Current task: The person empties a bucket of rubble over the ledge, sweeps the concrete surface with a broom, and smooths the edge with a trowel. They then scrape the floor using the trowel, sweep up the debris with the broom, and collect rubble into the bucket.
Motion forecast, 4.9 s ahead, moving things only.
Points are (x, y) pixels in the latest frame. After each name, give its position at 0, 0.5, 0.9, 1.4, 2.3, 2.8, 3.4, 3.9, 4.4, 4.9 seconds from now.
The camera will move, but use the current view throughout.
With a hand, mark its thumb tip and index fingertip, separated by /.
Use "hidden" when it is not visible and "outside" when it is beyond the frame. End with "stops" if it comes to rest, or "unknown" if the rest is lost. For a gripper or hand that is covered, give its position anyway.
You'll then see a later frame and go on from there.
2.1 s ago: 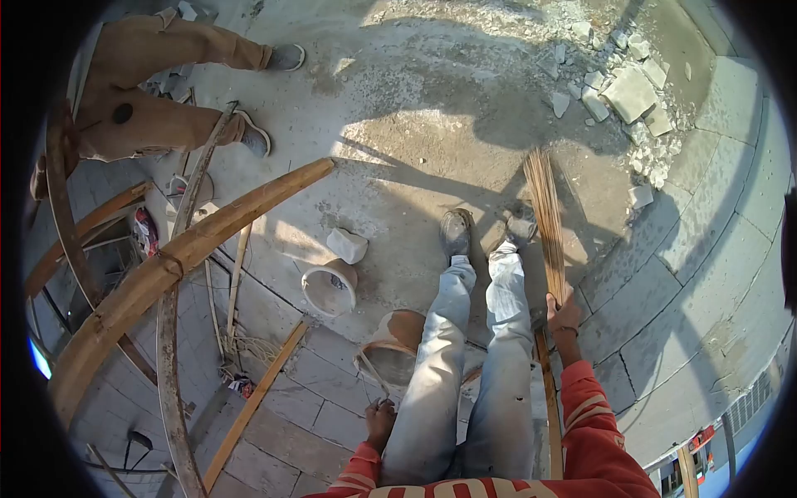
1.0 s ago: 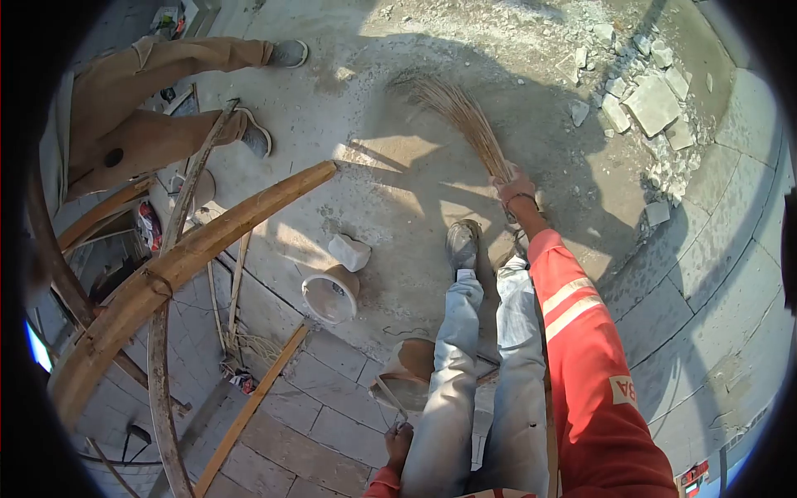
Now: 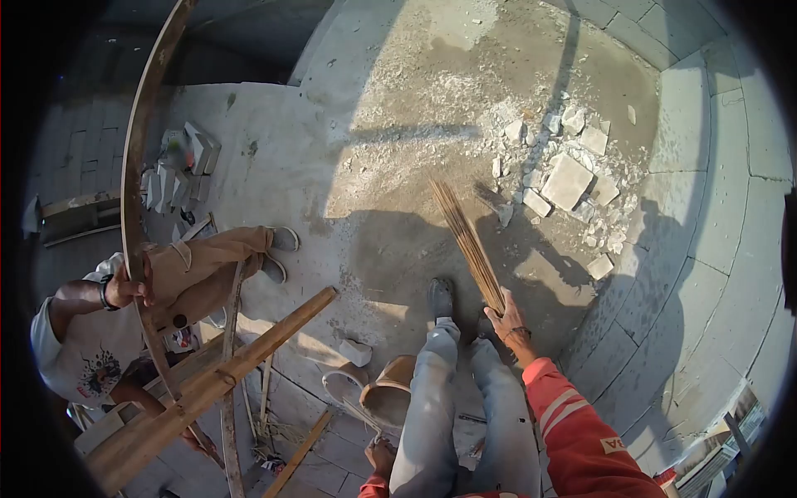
straw hand broom: (472, 249) (392, 206) (413, 162) (430, 111) (467, 71) (371, 86) (393, 25) (499, 44) (500, 55) (502, 27)
orange bucket with wire handle: (389, 396) (368, 350) (353, 323) (350, 313) (349, 285) (329, 144) (365, 58) (384, 53) (416, 40) (419, 41)
wooden-handled trowel: (365, 418) hidden hidden hidden (315, 308) (282, 154) (328, 55) (353, 29) (375, 21) (377, 20)
left hand: (383, 438)/(385, 442) (357, 395)/(358, 399) (343, 365)/(342, 368) (341, 357)/(341, 362) (326, 324)/(329, 329) (293, 168)/(294, 168) (330, 59)/(332, 59) (351, 31)/(356, 30) (373, 23)/(378, 21) (376, 22)/(380, 21)
right hand: (487, 307)/(502, 286) (415, 240)/(421, 225) (416, 218)/(436, 207) (435, 153)/(444, 152) (465, 119)/(481, 114) (390, 119)/(395, 110) (397, 65)/(408, 61) (482, 59)/(487, 63) (481, 75)/(488, 79) (496, 44)/(500, 47)

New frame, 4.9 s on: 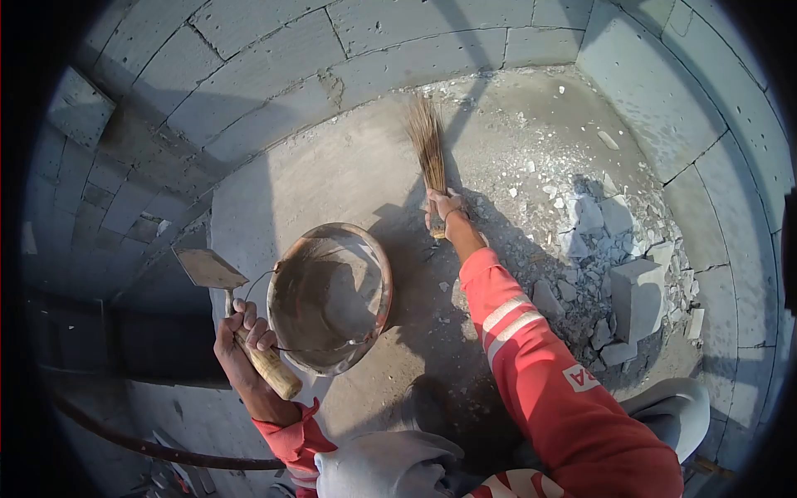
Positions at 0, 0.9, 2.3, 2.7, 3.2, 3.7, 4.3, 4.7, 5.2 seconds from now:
straw hand broom: (431, 162) (576, 216) (619, 459) outside (639, 422) stops
orange bucket with wire handle: (330, 299) (351, 307) (505, 272) (530, 294) (632, 393) (635, 408) (614, 369) (599, 310) (644, 362)
wooden-handled trowel: (230, 309) (239, 284) (508, 156) (557, 197) (692, 339) (683, 454) (648, 443) outside outside
left hand: (233, 316)/(238, 307) (237, 291)/(248, 287) (511, 150)/(515, 159) (556, 187)/(564, 196) (695, 334)/(692, 341) (685, 368)/(679, 362) (694, 285)/(687, 291) (692, 175)/(686, 179) (724, 304)/(726, 265)
right hand: (431, 194)/(435, 193) (549, 250)/(554, 244) (573, 496)/(578, 495) outside (664, 437)/(670, 402) (663, 471)/(662, 462) (629, 459)/(634, 459) outside outside

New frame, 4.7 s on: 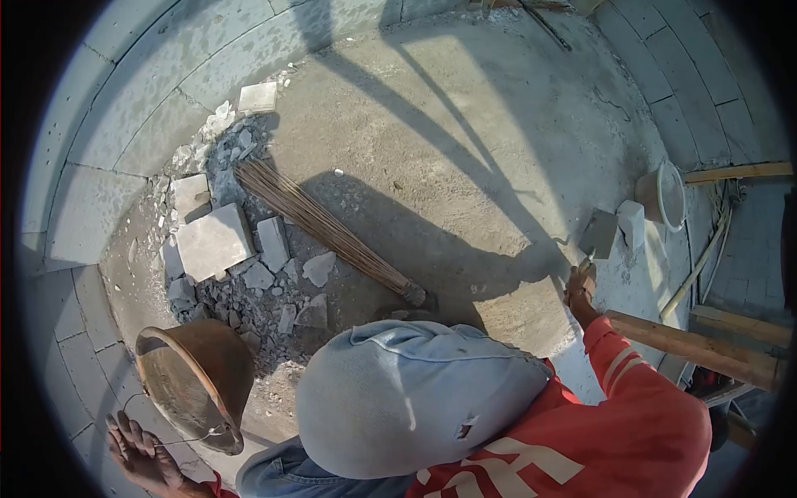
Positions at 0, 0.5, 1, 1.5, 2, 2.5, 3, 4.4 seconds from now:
orange bucket with wire handle: (197, 380) (206, 337) (206, 340) (192, 350) (210, 347) (207, 330) stops
wooden-handled trowel: (592, 253) (499, 212) (405, 176) (510, 145) (311, 148) (436, 73) (491, 46) (385, 91)
left hand: (110, 431)/(108, 409) (117, 345)/(105, 325) (182, 399)/(177, 399) (172, 404)/(172, 395) (164, 392)/(169, 386) (155, 379)/(158, 361) (172, 396)/(176, 378) (175, 395)/(173, 374)
right hand: (566, 266)/(573, 267) (493, 256)/(505, 237) (408, 227)/(418, 203) (502, 172)/(510, 169) (337, 160)/(340, 146) (435, 94)/(441, 91) (479, 57)/(480, 60) (368, 124)/(379, 112)

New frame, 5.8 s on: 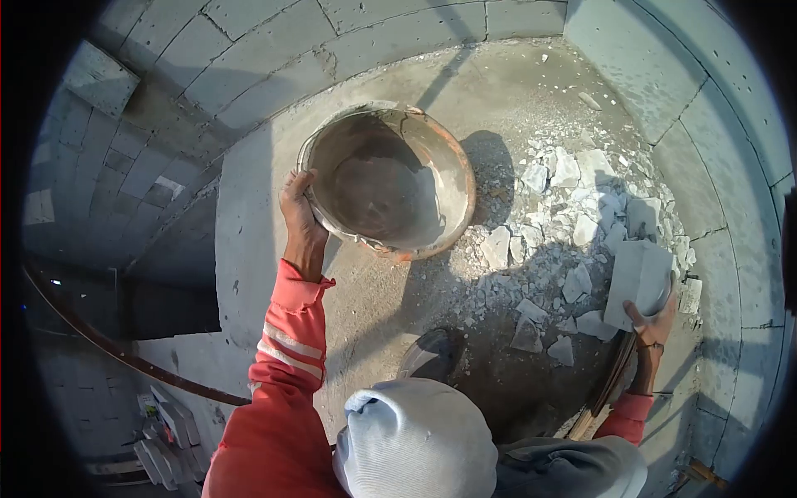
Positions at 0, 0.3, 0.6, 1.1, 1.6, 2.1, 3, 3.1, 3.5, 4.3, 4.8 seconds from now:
straw hand broom: (606, 386) (606, 386) (606, 386) (635, 342) (615, 459) (636, 435) stops
orange bucket with wire handle: (387, 181) (419, 156) (456, 166) (492, 180) (495, 178) (501, 179) (543, 187) (550, 192) (580, 201) (586, 215) (583, 206)
wooden-handled trowel: hidden (633, 410) (633, 410) (633, 410) (633, 410) (640, 383) (659, 309) (685, 361) (686, 361) (687, 269) (664, 287)
large white block piece: (639, 285) (662, 424) (613, 476) (634, 475) stops
left hand: (312, 172)/(314, 163) (347, 142)/(350, 137) (402, 132)/(401, 132) (461, 137)/(460, 137) (467, 133)/(465, 133) (483, 132)/(484, 129) (563, 138)/(553, 134) (562, 146)/(556, 137) (581, 153)/(578, 152) (598, 163)/(588, 155) (594, 151)/(586, 149)
right hand: (632, 306)/(673, 273) (655, 433)/(678, 437) (604, 477)/(624, 490) (611, 387)/(630, 382) (606, 459)/(610, 464) (608, 401)/(615, 407) (639, 363)/(656, 354) (658, 390)/(671, 391) (664, 372)/(673, 375) (681, 323)/(690, 311) (663, 334)/(672, 322)

